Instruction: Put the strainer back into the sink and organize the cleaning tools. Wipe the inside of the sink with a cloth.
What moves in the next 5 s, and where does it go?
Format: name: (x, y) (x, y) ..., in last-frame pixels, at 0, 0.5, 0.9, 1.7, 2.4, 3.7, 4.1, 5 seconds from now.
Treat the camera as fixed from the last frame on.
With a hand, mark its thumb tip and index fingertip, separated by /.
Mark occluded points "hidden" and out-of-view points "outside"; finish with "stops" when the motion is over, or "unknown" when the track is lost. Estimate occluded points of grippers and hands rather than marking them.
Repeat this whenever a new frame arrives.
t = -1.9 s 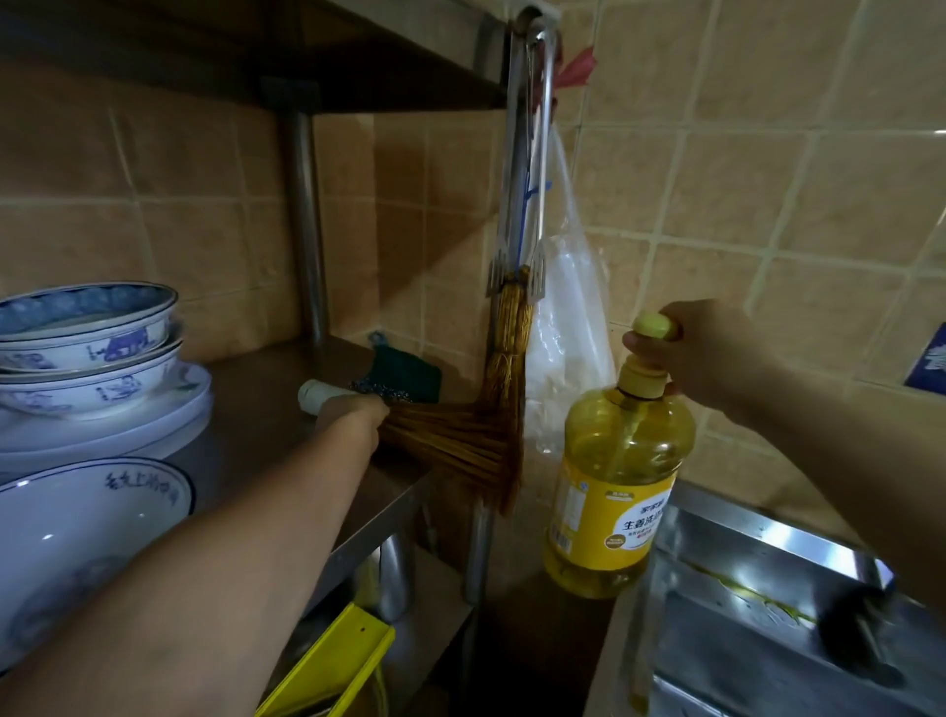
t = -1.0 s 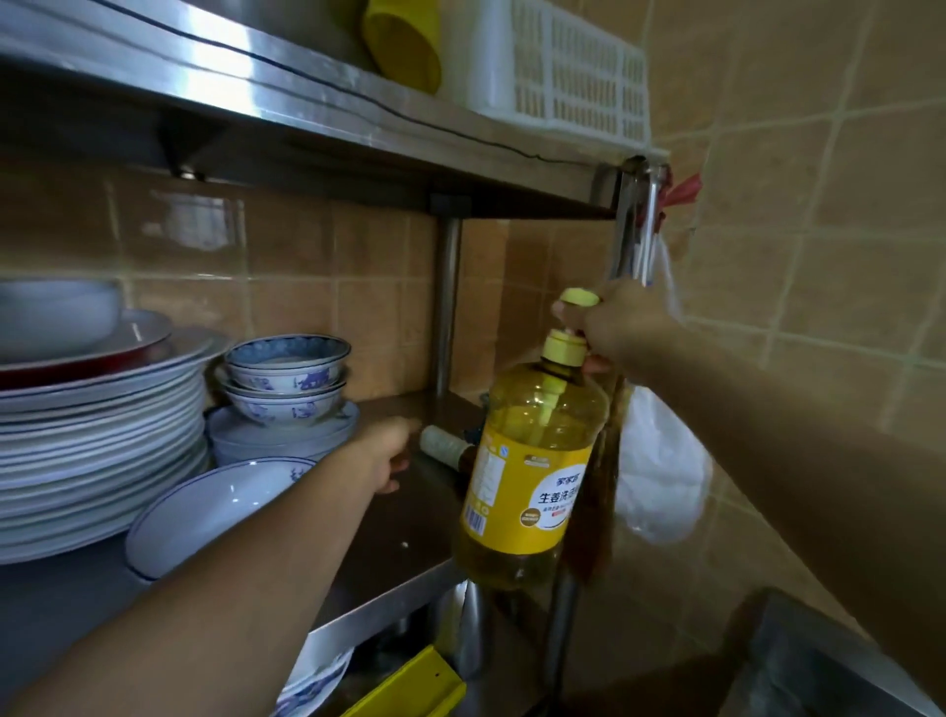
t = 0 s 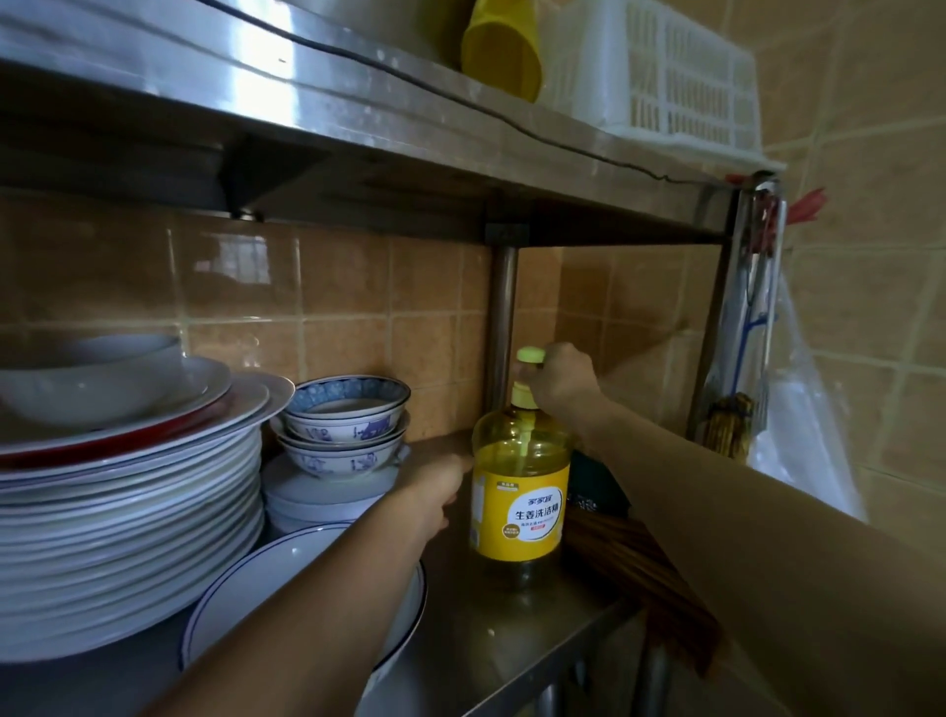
left hand: (470, 458)/(464, 457) (562, 525)/(540, 518) outside unknown
right hand: (514, 361)/(534, 365) (641, 509)/(640, 478) outside unknown

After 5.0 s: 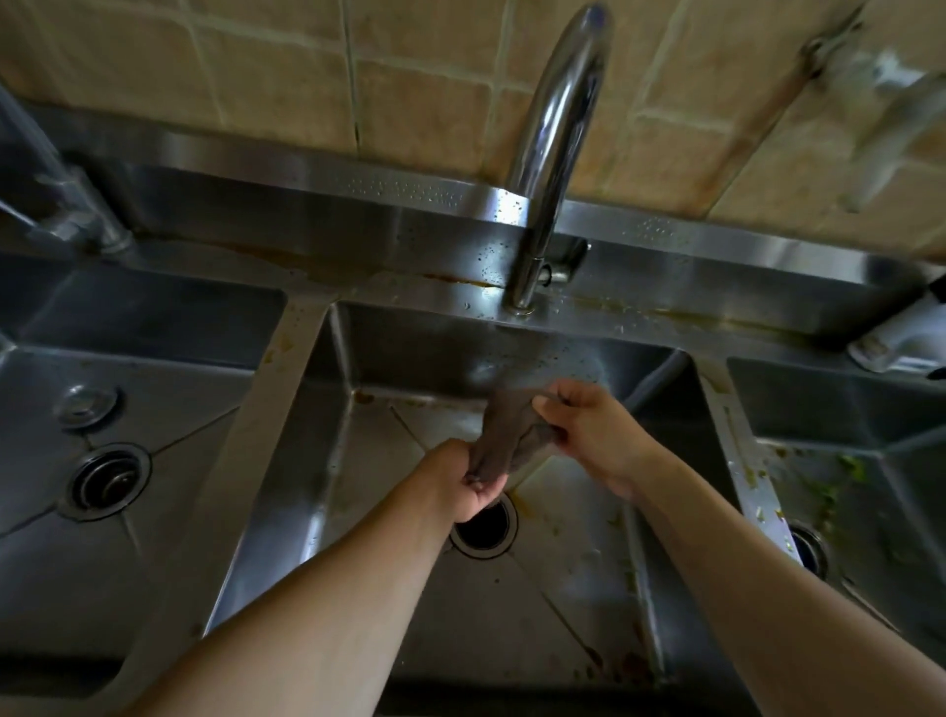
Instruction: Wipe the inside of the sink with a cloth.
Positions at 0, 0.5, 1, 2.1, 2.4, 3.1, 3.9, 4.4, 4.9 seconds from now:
gray-brown cloth: (510, 433) (503, 479) (495, 480) (492, 510) (491, 500) (492, 505) (496, 510) (496, 507) (487, 495)
left hand: (489, 453)/(510, 452) (483, 484)/(504, 486) (493, 445)/(511, 467) (477, 470)/(477, 483) (474, 477)/(486, 483) (470, 478)/(477, 489) (480, 460)/(481, 482) (486, 454)/(485, 476) (467, 462)/(464, 476)
right hand: (534, 403)/(525, 413) (527, 437)/(483, 452) (501, 445)/(499, 446) (491, 480)/(482, 492) (503, 456)/(498, 450) (482, 472)/(477, 490) (486, 489)/(488, 502) (489, 487)/(489, 502) (496, 468)/(509, 464)

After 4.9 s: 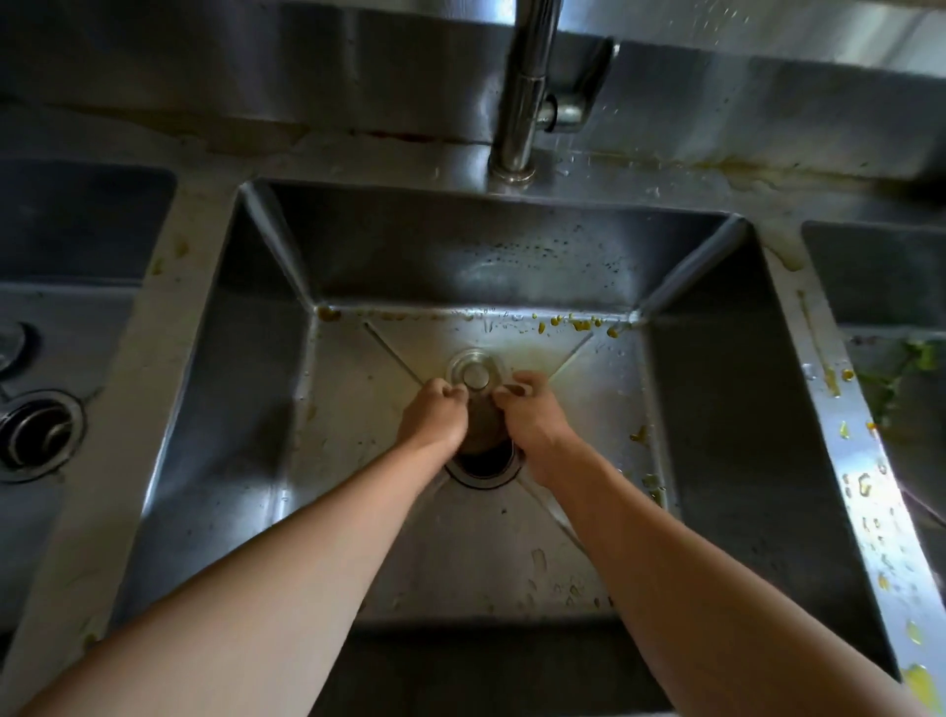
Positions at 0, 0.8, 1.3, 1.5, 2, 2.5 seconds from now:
gray-brown cloth: (485, 421) (640, 315) (600, 323) (593, 326) (501, 408) (577, 316)
round metal drain stopper: (475, 375) (475, 375) (481, 377) (478, 399) (458, 437) (461, 395)
left hand: (456, 385)/(454, 400) (486, 383)/(476, 323) (482, 413)/(479, 339) (463, 430)/(478, 360) (433, 435)/(468, 390) (439, 397)/(462, 344)
right hand: (493, 390)/(509, 382) (644, 336)/(668, 305) (614, 328)/(618, 311) (604, 336)/(609, 310) (507, 417)/(502, 396) (578, 327)/(581, 308)

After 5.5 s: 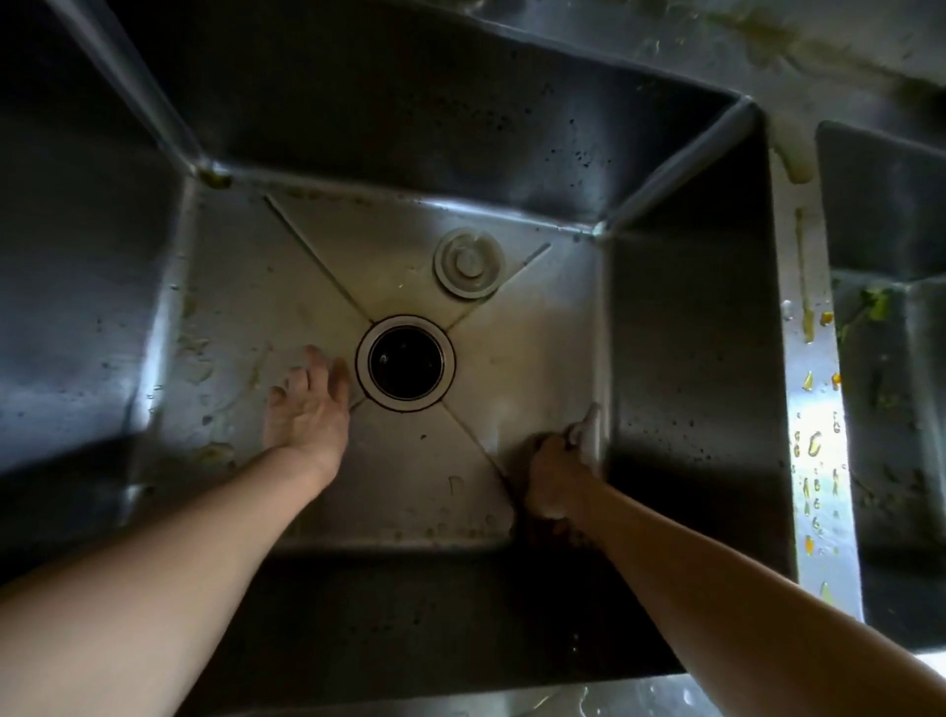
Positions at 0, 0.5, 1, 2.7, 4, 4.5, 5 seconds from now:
gray-brown cloth: (569, 451) (440, 391) (381, 470) (210, 430) (303, 312) (296, 271) (198, 142)
left hand: (325, 406)/(337, 352) (312, 417)/(329, 355) (264, 421)/(286, 380) (24, 376)/(84, 351) (25, 213)/(76, 196) (56, 126)/(90, 112) (53, 116)/(97, 109)
right hand: (530, 483)/(550, 449) (444, 402)/(452, 360) (393, 479)/(380, 453) (224, 466)/(210, 440) (295, 299)/(305, 289) (282, 295)/(292, 276) (181, 175)/(178, 144)

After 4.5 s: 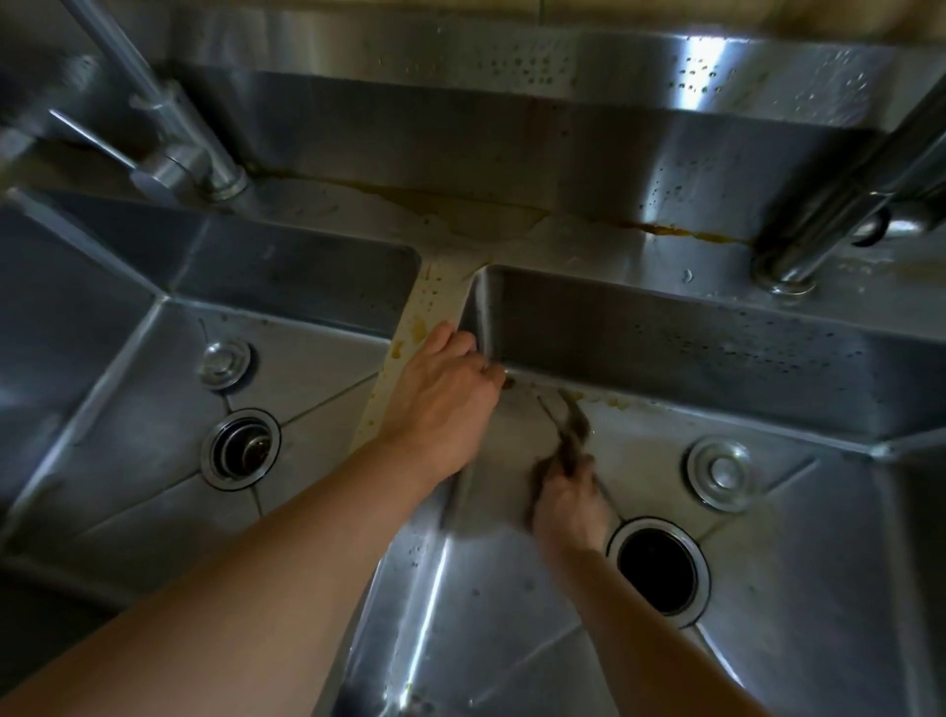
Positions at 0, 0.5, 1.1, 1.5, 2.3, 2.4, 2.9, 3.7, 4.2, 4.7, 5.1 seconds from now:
gray-brown cloth: (560, 461) (513, 364) (607, 430) (632, 452) (747, 560) (804, 563) (701, 592) (813, 632) outside outside outside
left hand: (482, 391)/(491, 374) (485, 387)/(497, 373) (475, 396)/(486, 383) (472, 407)/(479, 398) (489, 399)/(501, 376) (525, 439)/(535, 426) (537, 613)/(568, 546) (714, 637)/(710, 632) (897, 693)/outside outside outside
right hand: (549, 484)/(553, 463) (499, 388)/(496, 363) (601, 447)/(597, 416) (648, 454)/(642, 418) (771, 580)/(763, 539) (814, 580)/(816, 548) (701, 607)/(688, 600) (821, 631)/(832, 560) outside outside outside

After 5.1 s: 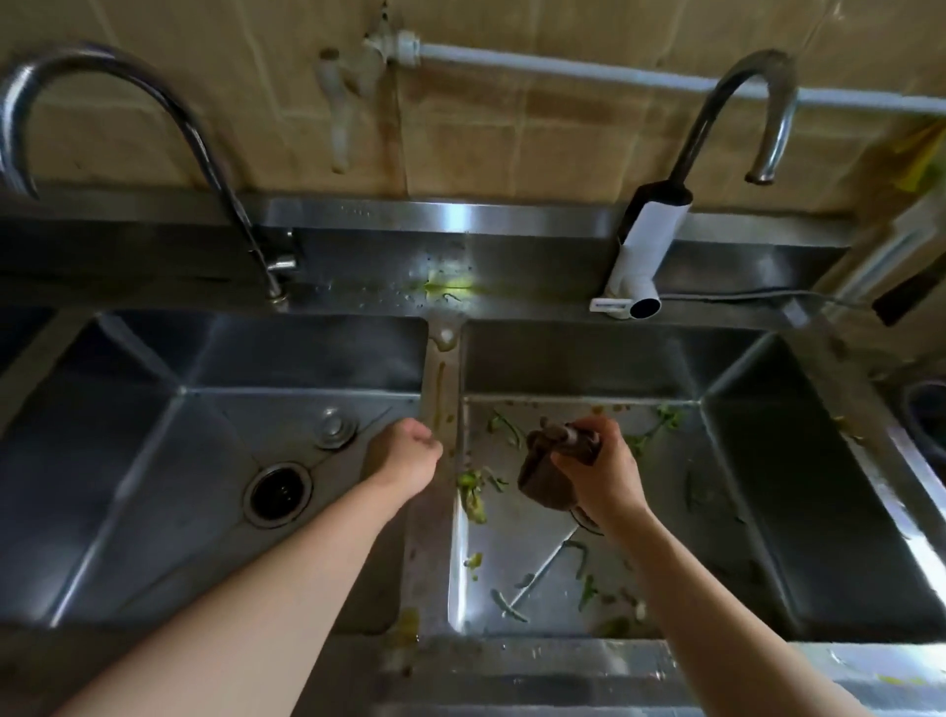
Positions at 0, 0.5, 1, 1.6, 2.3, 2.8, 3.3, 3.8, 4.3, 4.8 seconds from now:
gray-brown cloth: (551, 466) (546, 476) (568, 414) (538, 432) (480, 394) (546, 470) (473, 440) (570, 459) (486, 481) (501, 453)
green leafy vegetable scrap: (473, 494) (473, 494) (473, 494) (473, 494) (473, 494) (473, 494) (475, 511) (562, 525) (561, 511) (561, 511)
left hand: (436, 444)/(432, 437) (467, 438)/(437, 398) (470, 404)/(440, 364) (457, 411)/(432, 368) stops
right hand: (553, 456)/(570, 428) (546, 465)/(553, 438) (575, 408)/(577, 389) (545, 450)/(532, 428) (483, 400)/(472, 392) (556, 481)/(548, 479) (465, 463)/(460, 450) (579, 472)/(578, 469) (498, 485)/(489, 477) (504, 456)/(502, 435)

